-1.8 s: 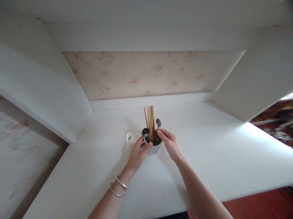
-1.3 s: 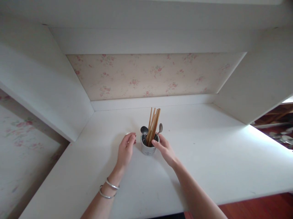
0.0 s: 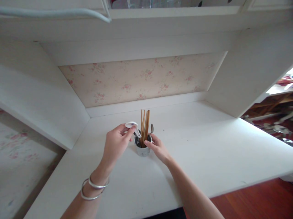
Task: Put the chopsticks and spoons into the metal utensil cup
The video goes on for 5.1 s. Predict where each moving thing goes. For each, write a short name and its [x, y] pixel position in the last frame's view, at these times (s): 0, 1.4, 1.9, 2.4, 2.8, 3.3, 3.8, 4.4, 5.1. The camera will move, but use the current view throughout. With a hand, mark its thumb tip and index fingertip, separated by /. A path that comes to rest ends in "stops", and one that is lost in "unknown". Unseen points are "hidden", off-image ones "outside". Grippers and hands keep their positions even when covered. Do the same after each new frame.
perforated metal utensil cup: [143, 147] [142, 145] [158, 125] [169, 120] [169, 121] [167, 120] stops
bunch of wooden chopsticks: [145, 128] [145, 123] [163, 106] [174, 103] [174, 103] [169, 103] stops
white ceramic soup spoon: [133, 128] [141, 140] [158, 120] [170, 115] stops
large metal spoon: hidden [136, 131] [154, 113] [166, 109] stops
small metal spoon: [152, 130] [150, 130] [168, 112] [178, 108] [177, 108] [174, 107] stops
left hand: [134, 127]/[134, 128] [126, 138]/[121, 147] [128, 145]/[123, 153] [128, 146]/[124, 153] [128, 146]/[124, 152] [128, 146]/[124, 152] [129, 147]/[126, 153] stops
right hand: [146, 141]/[144, 134] [136, 153]/[148, 131] [154, 128]/[162, 118] [166, 120]/[171, 114] [166, 122]/[173, 114] [175, 125]/[189, 113] [139, 147]/[134, 148] [139, 153]/[133, 155] [139, 154]/[133, 155]

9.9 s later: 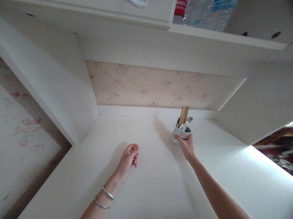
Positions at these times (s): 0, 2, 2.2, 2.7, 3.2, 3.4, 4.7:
perforated metal utensil cup: [180, 134] [141, 171] [144, 169] [151, 168] [150, 174] [154, 170] [152, 162]
bunch of wooden chopsticks: [184, 116] [119, 156] [122, 154] [129, 153] [133, 154] [131, 143] [117, 131]
white ceramic soup spoon: [183, 128] [114, 148] [117, 147] [127, 148] [123, 136] [120, 118] [133, 118]
large metal spoon: [179, 122] [115, 158] [118, 157] [127, 154] [136, 151] [136, 134] [123, 132]
small metal spoon: [189, 122] [116, 148] [119, 147] hidden hidden hidden hidden
left hand: [138, 148]/[139, 148] [111, 141]/[117, 142] [113, 141]/[118, 142] [123, 142]/[124, 143] [127, 134]/[124, 137] [123, 118]/[119, 119] [132, 118]/[132, 117]
right hand: [176, 135]/[182, 131] [144, 165]/[139, 165] [147, 160]/[140, 164] [154, 156]/[142, 164] [152, 162]/[141, 169] [156, 160]/[144, 167] [154, 164]/[142, 164]

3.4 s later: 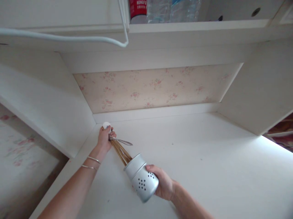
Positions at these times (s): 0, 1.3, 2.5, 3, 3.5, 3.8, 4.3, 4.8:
perforated metal utensil cup: [142, 179] [140, 166] [140, 176] stops
bunch of wooden chopsticks: [120, 151] [109, 140] [117, 137] [111, 142] [111, 135] [111, 131] [110, 135] [109, 137]
white ceramic soup spoon: [107, 127] [126, 125] [124, 127] [119, 123] [117, 123] [116, 124] [114, 124] [113, 123]
large metal spoon: [121, 141] [112, 142] [120, 139] stops
left hand: [113, 126]/[109, 127] [127, 123]/[127, 122] [124, 135]/[122, 135] [117, 131]/[116, 130] unknown
right hand: [146, 166]/[136, 175] [144, 171]/[134, 172] [141, 175]/[133, 174] [141, 179]/[132, 174] stops

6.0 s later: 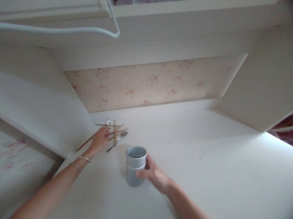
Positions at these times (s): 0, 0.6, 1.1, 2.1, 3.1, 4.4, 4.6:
perforated metal utensil cup: [136, 166] [138, 123] [136, 122] [132, 119] stops
bunch of wooden chopsticks: [110, 133] [104, 137] stops
left hand: [110, 132]/[111, 129] [112, 155]/[116, 152] [112, 155]/[115, 147] [136, 176]/[141, 165] stops
right hand: [137, 175]/[135, 156] [134, 128]/[141, 121] unknown

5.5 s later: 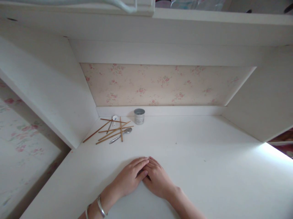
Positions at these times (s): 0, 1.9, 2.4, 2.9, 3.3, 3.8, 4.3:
bunch of wooden chopsticks: [112, 131] [115, 132] [115, 139] [114, 138] [113, 141] [113, 159] [113, 155]
white ceramic soup spoon: [114, 119] [122, 120] [123, 125] [121, 125] [124, 127] [125, 140] [123, 139]
large metal spoon: [122, 135] [125, 134] [127, 138] [121, 140] [126, 139] [129, 154] [128, 150]
small metal spoon: [110, 125] [120, 119] [120, 124] [122, 122] [125, 125] [129, 136] [126, 133]
left hand: [146, 172]/[151, 161] [131, 126]/[127, 123] [132, 135]/[129, 131] [128, 130]/[126, 127] [131, 133]/[128, 131] [132, 150]/[131, 144] [130, 144]/[129, 136]
right hand: [144, 175]/[138, 169] [144, 168]/[139, 167] stops

